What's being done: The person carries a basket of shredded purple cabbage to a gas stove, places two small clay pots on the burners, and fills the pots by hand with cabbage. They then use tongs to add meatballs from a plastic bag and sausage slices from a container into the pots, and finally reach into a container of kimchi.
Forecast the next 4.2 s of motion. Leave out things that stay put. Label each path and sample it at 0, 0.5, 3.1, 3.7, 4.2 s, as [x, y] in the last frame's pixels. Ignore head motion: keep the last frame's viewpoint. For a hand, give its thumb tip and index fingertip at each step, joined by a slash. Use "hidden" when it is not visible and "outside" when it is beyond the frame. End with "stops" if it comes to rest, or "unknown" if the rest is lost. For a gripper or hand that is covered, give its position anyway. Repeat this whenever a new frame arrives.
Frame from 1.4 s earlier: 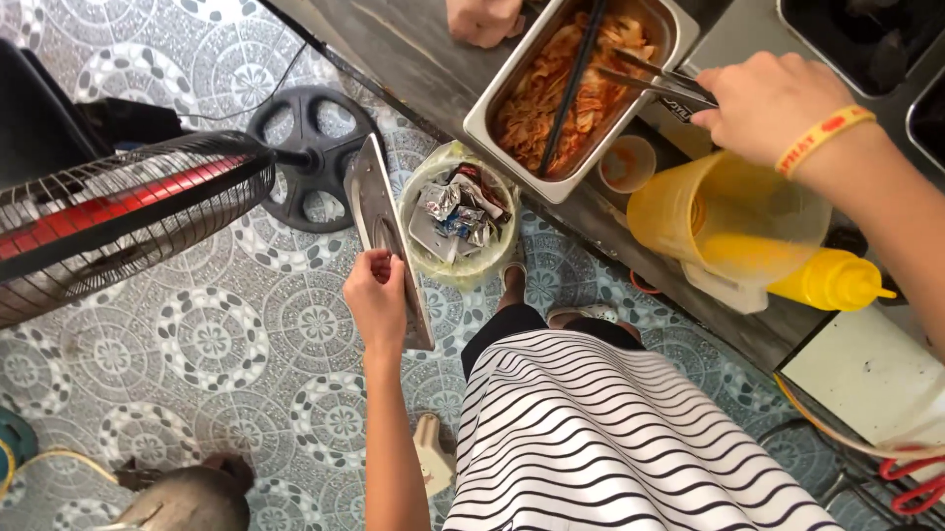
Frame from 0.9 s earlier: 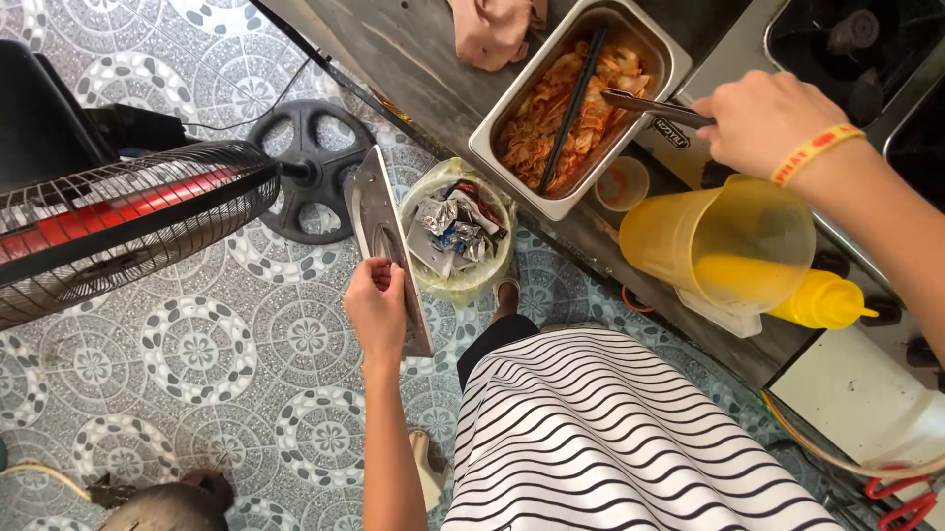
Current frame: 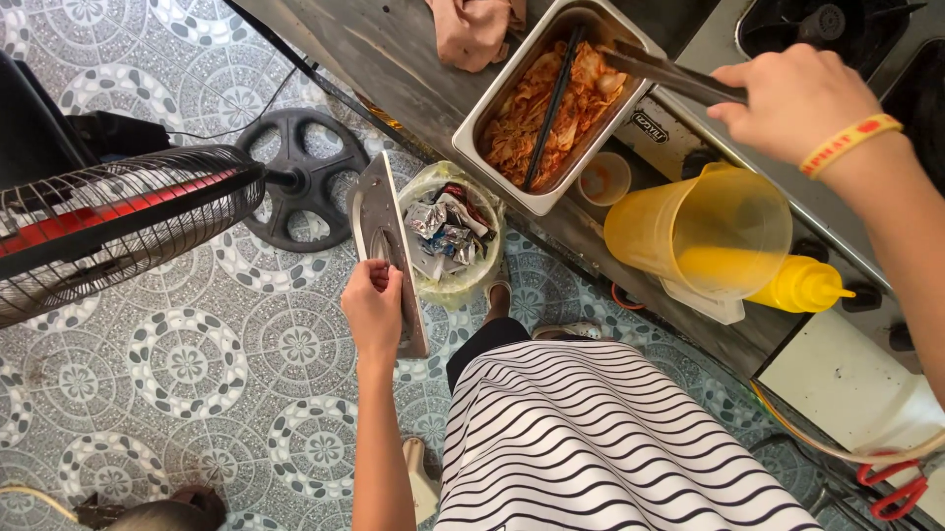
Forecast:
stainless steel container lid: [388, 252] [382, 263] [389, 224] [622, 70] [584, 91]
metal tongs: [679, 78] [678, 68] outside outside [628, 108]
left hand: [394, 269]/[385, 267] [389, 278]/[379, 276] [405, 259]/[390, 261] [613, 89]/[609, 74] [558, 138]/[564, 106]
right hand: [717, 110]/[724, 73] [717, 101]/[717, 76] outside outside [612, 141]/[632, 118]

